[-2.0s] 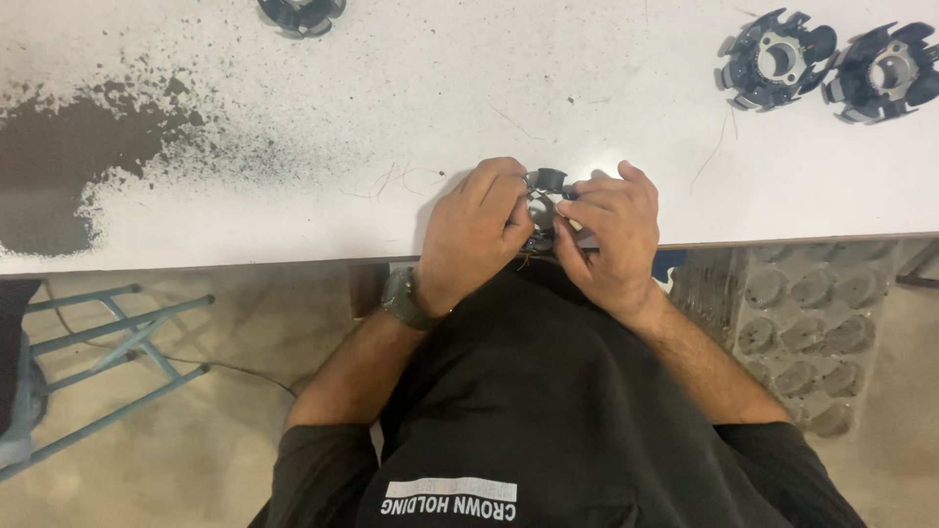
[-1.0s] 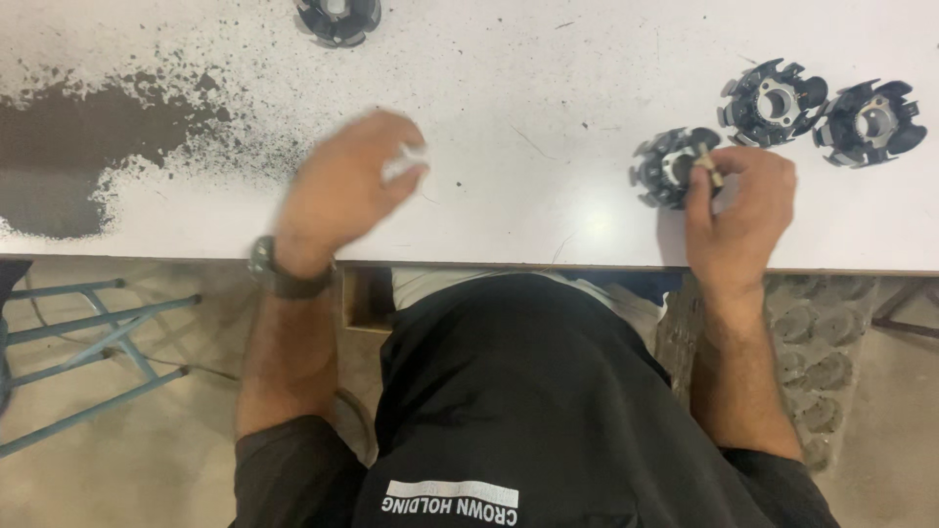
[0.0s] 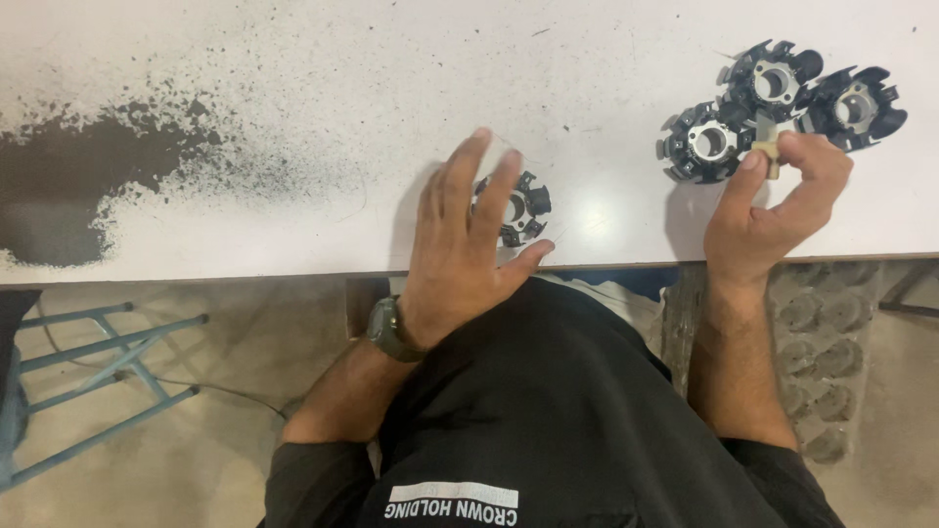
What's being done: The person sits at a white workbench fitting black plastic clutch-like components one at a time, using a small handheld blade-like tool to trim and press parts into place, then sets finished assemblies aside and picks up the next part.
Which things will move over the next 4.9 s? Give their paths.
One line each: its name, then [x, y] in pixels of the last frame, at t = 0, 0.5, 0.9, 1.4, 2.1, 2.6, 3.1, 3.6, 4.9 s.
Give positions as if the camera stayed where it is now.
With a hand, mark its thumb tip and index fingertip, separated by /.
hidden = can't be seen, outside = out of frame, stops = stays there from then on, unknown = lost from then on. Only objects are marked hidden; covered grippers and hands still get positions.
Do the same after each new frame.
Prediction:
black ring part with metal hub: [508, 208] [526, 217] [531, 217] [530, 218] [534, 215] [526, 217] stops
small blade tool with beige handle: [766, 145] [560, 228] [564, 228] [563, 229] [573, 231] [561, 227] [572, 229] stops
left hand: [551, 243]/[510, 159] [526, 220]/[516, 199] [528, 216]/[522, 202] [537, 219]/[529, 208] [539, 217]/[532, 205] [535, 222]/[530, 211] [528, 219]/[517, 212] [533, 217]/[528, 204] [528, 218]/[527, 205]
right hand: [756, 157]/[776, 144] [555, 233]/[562, 215] [556, 231]/[562, 213] [556, 231]/[561, 219] [564, 232]/[570, 217] [556, 228]/[560, 215] [561, 229]/[572, 216] stops

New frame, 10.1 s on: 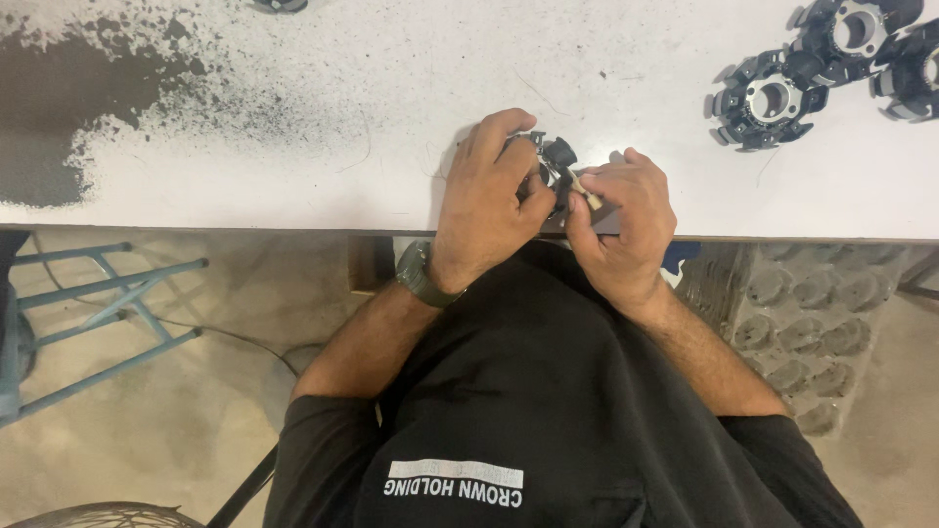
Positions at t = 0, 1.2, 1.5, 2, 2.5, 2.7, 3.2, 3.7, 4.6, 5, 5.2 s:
black ring part with metal hub: [537, 175] [537, 174] [537, 177] [548, 181] [552, 179] [551, 181] [558, 194] stops
small blade tool with beige handle: [585, 192] [578, 194] [582, 193] [592, 196] [592, 193] [590, 192] [599, 209] [586, 194] [577, 192] [571, 190] [572, 208]
left hand: [534, 180]/[530, 167] [540, 176]/[530, 171] [537, 180]/[532, 170] [550, 181]/[551, 169] [557, 179]/[556, 159] [548, 176]/[540, 164] [547, 180]/[555, 160] [527, 188]/[532, 177] [534, 178]/[536, 165] [534, 179]/[536, 161] [527, 168]/[531, 155]
right hand: [573, 193]/[587, 182] [567, 194]/[576, 181] [571, 192]/[579, 178] [585, 198]/[594, 184] [593, 195]/[593, 183] [587, 195]/[594, 183] [592, 209]/[613, 200] [573, 189]/[588, 174] [560, 186]/[576, 174] [561, 187]/[572, 171] [559, 202]/[570, 191]

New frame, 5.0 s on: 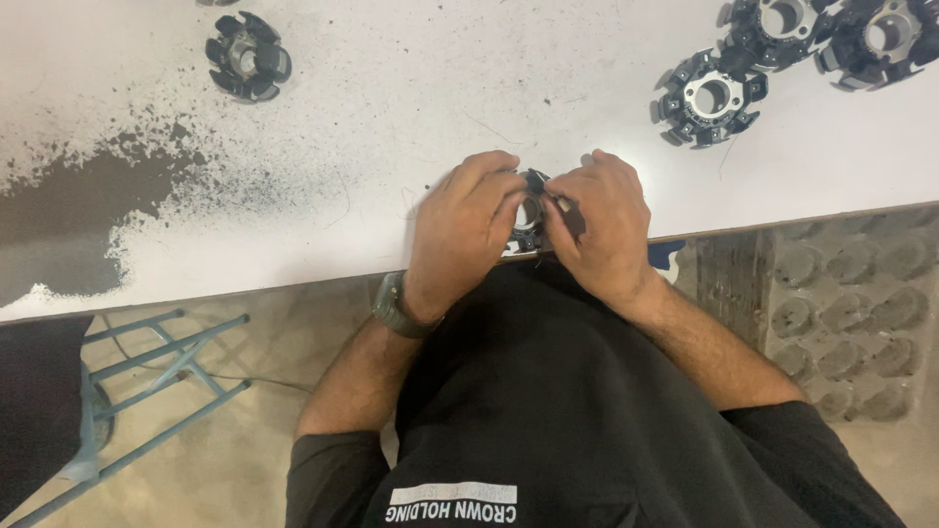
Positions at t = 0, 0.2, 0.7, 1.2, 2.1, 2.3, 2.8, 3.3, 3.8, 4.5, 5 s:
black ring part with metal hub: [525, 213] [523, 213] [523, 212] [524, 212] [620, 150] [637, 126] [664, 68] [646, 95] stops
black ring part with metal hub: [246, 57] [246, 57] [246, 57] [246, 57] [245, 45] [258, 44] [484, 212] [498, 203] [502, 200] [512, 207] [509, 206]
small blade tool with beige handle: [559, 202] [562, 220] [567, 213] [572, 211] [664, 130] [678, 102] [700, 46] [590, 160] [570, 196] [569, 214] [564, 213]
left hand: [519, 198]/[518, 181] [511, 188]/[512, 176] [516, 200]/[515, 185] [521, 199]/[518, 187] [326, 42]/outside [336, 63]/outside [560, 197]/[509, 123] [537, 193]/[538, 168] [534, 210]/[524, 181] [529, 205]/[524, 192] [536, 209]/[531, 196]
right hand: [550, 201]/[554, 185] [550, 215]/[556, 205] [559, 212]/[560, 200] [562, 209]/[567, 199] [657, 136]/[673, 131] [676, 114]/[690, 109] [692, 49]/[711, 38] [591, 170]/[604, 152] [563, 199]/[568, 181] [561, 214]/[564, 200] [556, 213]/[560, 199]

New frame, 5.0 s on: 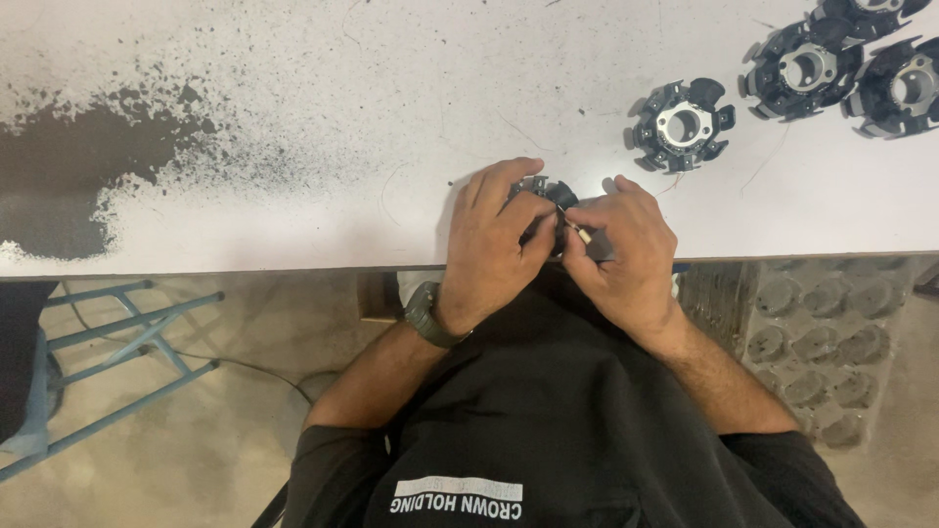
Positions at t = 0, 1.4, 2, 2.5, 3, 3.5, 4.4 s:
black ring part with metal hub: [540, 219] [537, 217] [534, 224] [537, 224] [538, 225] [541, 223] [659, 132]
small blade tool with beige handle: [577, 229] [587, 214] [575, 211] [568, 228] [571, 229] [572, 224] [696, 122]
left hand: [548, 222]/[546, 208] [532, 197]/[531, 183] [522, 221]/[525, 198] [523, 203]/[521, 188] [513, 213]/[516, 189] [523, 210]/[524, 195] [402, 31]/outside
right hand: [567, 228]/[575, 214] [576, 211]/[585, 198] [564, 210]/[570, 194] [559, 226]/[565, 215] [560, 226]/[565, 217] [564, 220]/[562, 210] [690, 128]/[704, 114]

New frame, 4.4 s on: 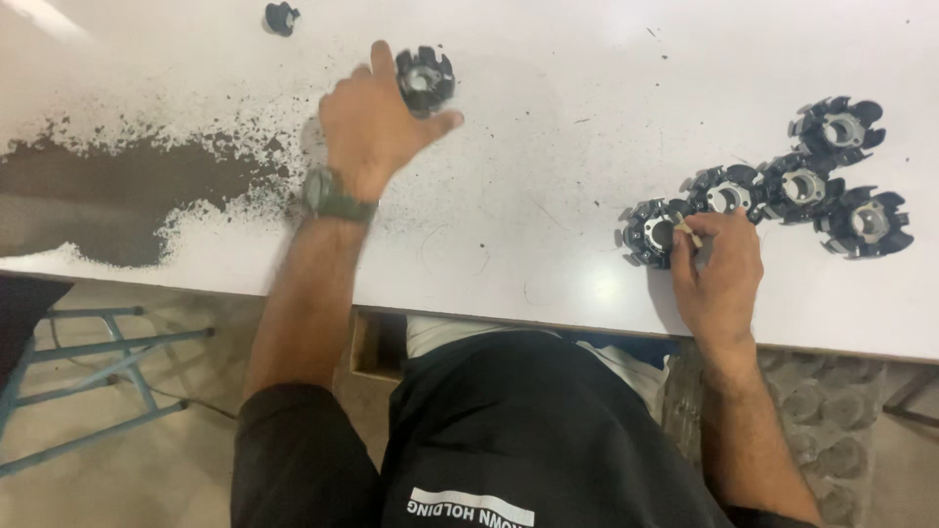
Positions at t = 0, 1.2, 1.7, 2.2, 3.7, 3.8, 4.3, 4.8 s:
black ring part with metal hub: [421, 81] [551, 274] [544, 276] stops
small blade tool with beige handle: [687, 230] [582, 288] [573, 292] [571, 295] [582, 294] stops
left hand: [453, 128]/[383, 61] [547, 277]/[538, 262] [538, 284]/[539, 271] [540, 280]/[534, 273] [545, 279]/[537, 269] [546, 278]/[539, 269] [545, 288]/[541, 279] [541, 278]/[532, 274]
right hand: [681, 235]/[694, 225] [576, 291]/[583, 277] [564, 291]/[569, 277] [564, 296]/[570, 280] [573, 292]/[582, 281] stops

